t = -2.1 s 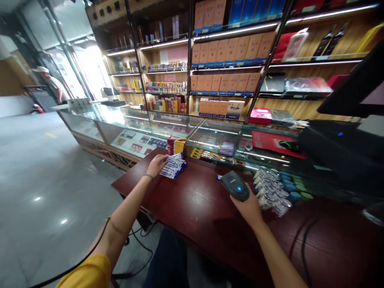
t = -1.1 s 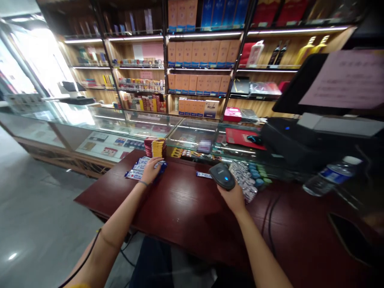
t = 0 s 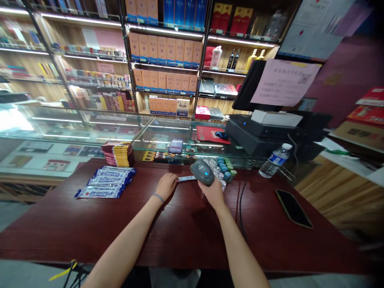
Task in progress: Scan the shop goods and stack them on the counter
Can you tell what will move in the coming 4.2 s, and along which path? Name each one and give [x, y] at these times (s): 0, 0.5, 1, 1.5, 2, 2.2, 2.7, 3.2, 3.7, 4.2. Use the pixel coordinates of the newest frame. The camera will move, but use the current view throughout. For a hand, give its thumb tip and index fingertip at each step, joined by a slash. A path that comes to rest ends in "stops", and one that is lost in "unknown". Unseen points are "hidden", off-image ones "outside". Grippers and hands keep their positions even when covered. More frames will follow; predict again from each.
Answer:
gray handheld barcode scanner: [203, 172] [201, 173] [193, 179] [195, 179] [193, 179] [193, 179] [193, 180] [199, 175] [236, 184] [254, 200]
long blue and white snack packet: [187, 178] [167, 163] [160, 163] [160, 164] [134, 160] [111, 162] [114, 179] [114, 180] [106, 181] [106, 181]
left hand: [178, 180]/[179, 181] [167, 170]/[168, 163] [157, 169]/[161, 163] [157, 167]/[161, 163] [136, 165]/[135, 156] [110, 175]/[111, 163] [88, 191]/[106, 182] [110, 187]/[119, 176] [191, 185]/[193, 173] [213, 195]/[213, 180]
right hand: [199, 180]/[201, 171] [197, 181]/[198, 173] [192, 188]/[194, 173] [193, 187]/[194, 175] [190, 188]/[192, 176] [190, 188]/[192, 177] [190, 189]/[193, 185] [195, 184]/[197, 173] [228, 192]/[231, 182] [248, 210]/[249, 195]

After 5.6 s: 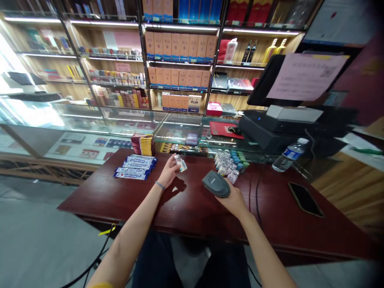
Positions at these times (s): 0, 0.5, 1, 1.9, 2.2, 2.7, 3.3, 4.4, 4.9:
gray handheld barcode scanner: [216, 184] [217, 178] [219, 177] [253, 184] [268, 191] [268, 192] [240, 187] [227, 181] [227, 180]
small white candy bottle: [181, 163] [163, 149] stops
small white and pink candy bottle: hidden hidden hidden [224, 171] [224, 171] [225, 171] [201, 167] [169, 153] [170, 149]
left hand: [180, 164]/[176, 154] [163, 154]/[163, 146] [163, 151]/[160, 144] [208, 170]/[205, 162] [228, 180]/[224, 170] [235, 182]/[232, 174] [199, 167]/[199, 162] [172, 156]/[168, 152] [172, 153]/[168, 149]
right hand: [215, 193]/[216, 181] [215, 185]/[216, 174] [218, 183]/[218, 170] [249, 192]/[251, 180] [264, 200]/[266, 186] [264, 201]/[266, 189] [239, 196]/[240, 182] [226, 187]/[226, 175] [226, 185]/[225, 174]

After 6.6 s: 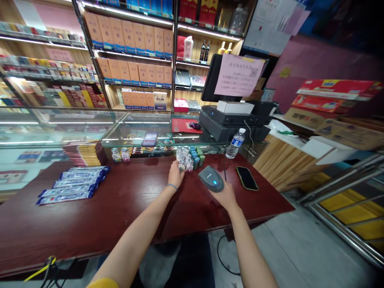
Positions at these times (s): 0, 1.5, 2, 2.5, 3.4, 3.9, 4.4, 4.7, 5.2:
gray handheld barcode scanner: [211, 179] [165, 180] [173, 175] [175, 175] [206, 160] [208, 160] [189, 166] [171, 180] [165, 186]
small white candy bottle: [181, 166] [127, 161] [114, 160] stops
small white candy bottle: hidden hidden hidden hidden [180, 160] [181, 159] [150, 167] [138, 168] [137, 168]
left hand: [185, 170]/[181, 162] [123, 163]/[124, 158] [117, 166]/[111, 160] [118, 164]/[112, 157] [180, 164]/[176, 155] [183, 164]/[183, 156] [148, 166]/[147, 162] [134, 168]/[135, 162] [134, 167]/[135, 161]
right hand: [209, 186]/[211, 176] [168, 186]/[164, 175] [173, 181]/[171, 173] [175, 181]/[174, 172] [201, 165]/[203, 163] [202, 166]/[205, 162] [185, 173]/[187, 165] [175, 185]/[171, 175] [171, 191]/[167, 183]

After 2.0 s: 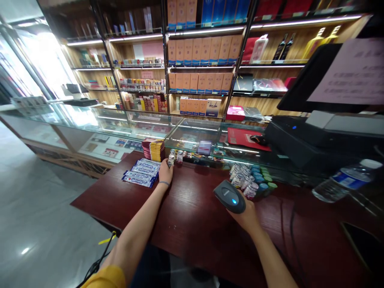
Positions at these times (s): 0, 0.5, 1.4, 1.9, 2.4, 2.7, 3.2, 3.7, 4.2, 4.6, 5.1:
gray handheld barcode scanner: [230, 197] [233, 198] [285, 193] [287, 195] [254, 193] [227, 202] [218, 206] [222, 203] [223, 203] [227, 201] [258, 191]
small white candy bottle: hidden hidden [238, 179] [239, 178] [202, 177] [191, 174] [189, 173] [170, 162] stops
left hand: [172, 166]/[169, 159] [173, 164]/[170, 157] [237, 185]/[235, 172] [242, 186]/[244, 176] [202, 176]/[200, 170] [188, 173]/[189, 167] [187, 172]/[188, 166] [172, 166]/[168, 158] [171, 167]/[169, 159] [173, 167]/[168, 157] [211, 173]/[209, 163]
right hand: [229, 204]/[228, 194] [232, 204]/[231, 193] [275, 198]/[277, 195] [277, 200]/[280, 196] [247, 201]/[252, 190] [231, 210]/[228, 196] [225, 216]/[221, 203] [229, 211]/[225, 199] [229, 211]/[225, 199] [231, 207]/[229, 197] [255, 199]/[261, 191]

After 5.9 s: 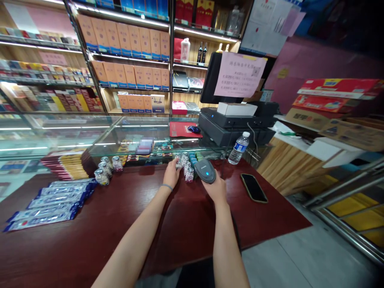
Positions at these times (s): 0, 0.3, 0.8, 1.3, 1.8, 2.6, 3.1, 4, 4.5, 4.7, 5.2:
gray handheld barcode scanner: [205, 170] [202, 170] [172, 188] [161, 203] [163, 199] [167, 196] [173, 191] [205, 171] [205, 171] [199, 173] [166, 196]
small white candy bottle: [179, 163] [163, 166] [124, 180] [117, 179] [97, 176] [97, 183] stops
small white candy bottle: hidden [177, 161] [177, 161] [177, 161] [177, 161] [177, 161] [177, 161] [177, 161] [173, 160] [162, 167] [128, 179]
left hand: [180, 168]/[179, 159] [166, 169]/[160, 161] [120, 180]/[125, 173] [116, 178]/[122, 173] [97, 178]/[97, 171] [100, 189]/[97, 177] [104, 182]/[87, 170] [177, 165]/[176, 154] [176, 164]/[173, 156] [163, 169]/[155, 160] [121, 180]/[126, 171]
right hand: [204, 177]/[207, 171] [200, 177]/[204, 171] [172, 196]/[173, 182] [167, 210]/[161, 200] [168, 206]/[162, 192] [169, 202]/[166, 190] [173, 197]/[172, 187] [203, 178]/[206, 171] [201, 178]/[204, 170] [195, 179]/[200, 170] [170, 201]/[167, 189]

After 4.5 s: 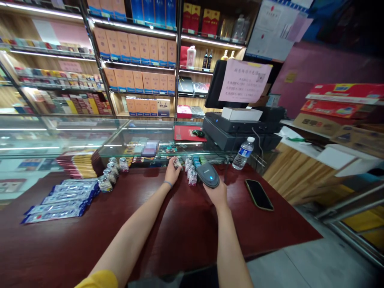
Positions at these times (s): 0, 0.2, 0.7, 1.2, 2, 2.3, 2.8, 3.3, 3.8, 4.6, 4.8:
gray handheld barcode scanner: [208, 175] [203, 176] [169, 198] [166, 204] [169, 199] [170, 198] [169, 197] [179, 190] [215, 173] [221, 173] [217, 173]
small white candy bottle: [178, 163] [166, 169] [134, 180] [132, 178] [93, 187] [100, 192] [99, 190] [93, 192] [99, 192] stops
small white and purple candy bottle: [192, 178] [192, 178] [192, 178] [192, 178] [192, 178] [192, 178] [192, 178] [192, 178] [192, 178] [191, 176] [173, 175]
left hand: [181, 167]/[177, 159] [168, 171]/[160, 163] [128, 180]/[133, 172] [128, 178]/[131, 171] [98, 191]/[90, 183] [104, 196]/[98, 188] [103, 197]/[98, 188] [101, 195]/[90, 184] [177, 186]/[175, 173] [194, 183]/[193, 173] [178, 179]/[171, 168]
right hand: [204, 181]/[208, 174] [199, 183]/[203, 174] [173, 203]/[171, 191] [173, 210]/[167, 201] [171, 203]/[169, 192] [172, 202]/[170, 190] [172, 202]/[170, 190] [179, 197]/[180, 184] [211, 180]/[216, 173] [215, 180]/[221, 173] [211, 180]/[217, 173]

